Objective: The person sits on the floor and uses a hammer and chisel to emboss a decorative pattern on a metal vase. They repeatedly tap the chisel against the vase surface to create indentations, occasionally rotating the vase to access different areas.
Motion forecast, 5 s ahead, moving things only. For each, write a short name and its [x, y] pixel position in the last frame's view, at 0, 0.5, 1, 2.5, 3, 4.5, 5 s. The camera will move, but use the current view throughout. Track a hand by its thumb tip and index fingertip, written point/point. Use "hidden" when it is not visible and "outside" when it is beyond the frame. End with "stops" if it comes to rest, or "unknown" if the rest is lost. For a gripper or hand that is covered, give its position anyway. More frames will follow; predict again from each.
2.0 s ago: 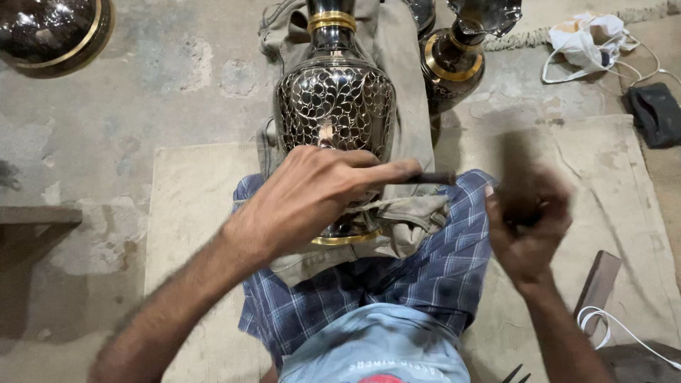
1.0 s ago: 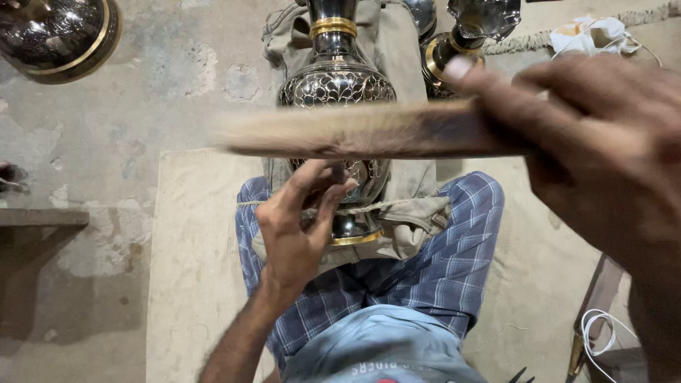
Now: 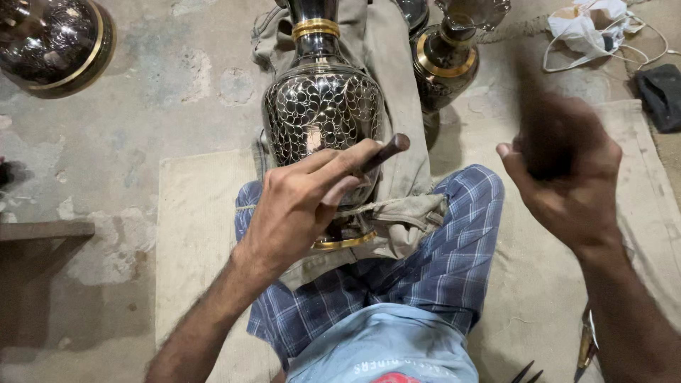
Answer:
dark metal chisel: [375, 160] [390, 161] [400, 169] [416, 194] [413, 190] [333, 130] [379, 121]
wooden mallet stick: [543, 122] [555, 122] [595, 129] [481, 192] [509, 190] [460, 118] [472, 127]
left hand: [355, 184]/[371, 144] [365, 188]/[386, 148] [359, 187]/[394, 156] [365, 189]/[418, 180] [367, 221]/[408, 178] [340, 160]/[326, 114] [356, 154]/[375, 110]
right hand: [503, 151]/[528, 114] [499, 159]/[514, 140] [500, 180]/[524, 152] [479, 211]/[494, 194] [498, 198]/[515, 177] [494, 173]/[488, 110] [486, 182]/[497, 121]

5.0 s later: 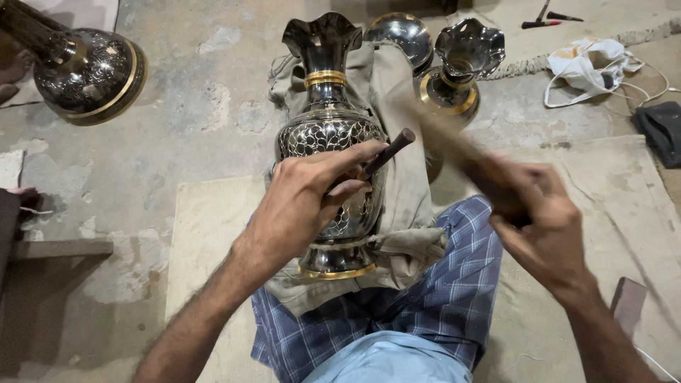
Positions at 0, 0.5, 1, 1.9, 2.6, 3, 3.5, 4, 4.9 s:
dark metal chisel: [383, 156] [401, 177] [403, 176] [330, 150] [353, 194] [359, 191] [344, 205] [346, 206] [350, 207]
wooden mallet stick: [473, 162] [527, 187] [458, 203] [491, 125] [473, 139] [444, 155] [427, 180] [416, 207] [438, 180]
left hand: [361, 187]/[379, 147] [363, 183]/[393, 165] [358, 181]/[397, 165] [335, 178]/[328, 140] [353, 215]/[345, 178] [353, 213]/[354, 177] [348, 215]/[339, 190] [340, 223]/[328, 206] [356, 216]/[350, 195]
right hand: [489, 214]/[497, 157] [507, 215]/[543, 180] [477, 241]/[480, 202] [509, 182]/[519, 128] [476, 214]/[507, 154] [494, 200]/[491, 150] [486, 182]/[451, 152] [483, 200]/[457, 172] [504, 183]/[497, 148]

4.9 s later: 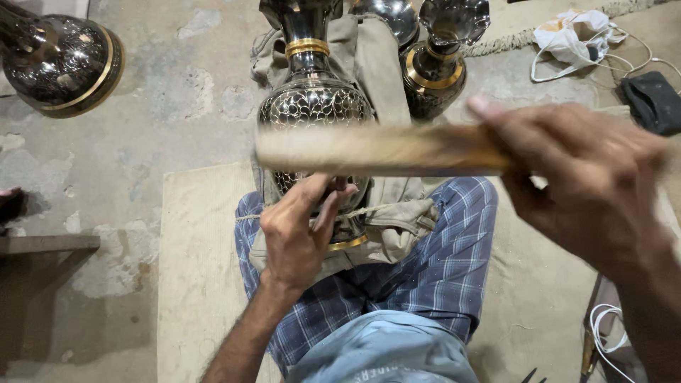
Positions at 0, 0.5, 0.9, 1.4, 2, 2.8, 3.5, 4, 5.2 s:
dark metal chisel: [339, 184] [346, 181] [363, 169] [393, 169] [394, 171] hidden hidden [374, 175] [364, 178]
wooden mallet stick: [426, 150] [436, 152] [456, 139] [452, 158] [465, 189] [420, 180] [416, 172] [432, 159] [468, 167]
left hand: [346, 194]/[339, 172] [344, 190]/[343, 165] [353, 191]/[359, 154] [360, 191]/[389, 158] [358, 190]/[395, 158] [331, 205]/[321, 193] [337, 198]/[333, 182] [357, 200]/[371, 164] [353, 199]/[364, 162]
right hand: [492, 150]/[483, 112] [498, 157]/[487, 116] [491, 163]/[487, 131] [486, 203]/[492, 160] [461, 235]/[477, 193] [501, 175]/[453, 161] [478, 168]/[439, 145] [483, 180]/[490, 143] [460, 236]/[488, 183]

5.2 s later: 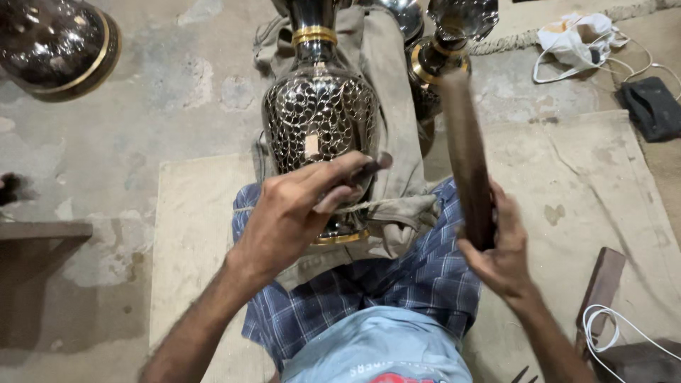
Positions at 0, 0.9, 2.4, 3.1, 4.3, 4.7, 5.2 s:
dark metal chisel: [366, 171] [376, 171] [361, 181] [391, 188] [381, 182] [376, 179] [377, 185]
wooden mallet stick: [469, 165] [443, 149] [470, 167] [491, 169] [522, 183] [524, 172] [534, 188]
left hand: [354, 192]/[367, 155] [353, 195]/[374, 159] [348, 196]/[358, 175] [361, 223]/[391, 176] [352, 203]/[380, 170] [349, 199]/[375, 166] [346, 207]/[371, 174]
right hand: [459, 233]/[488, 181] [508, 170]/[507, 134] [509, 190]/[506, 143] [501, 207]/[533, 165] [510, 195]/[518, 175] [527, 199]/[568, 158] [516, 208]/[557, 169]

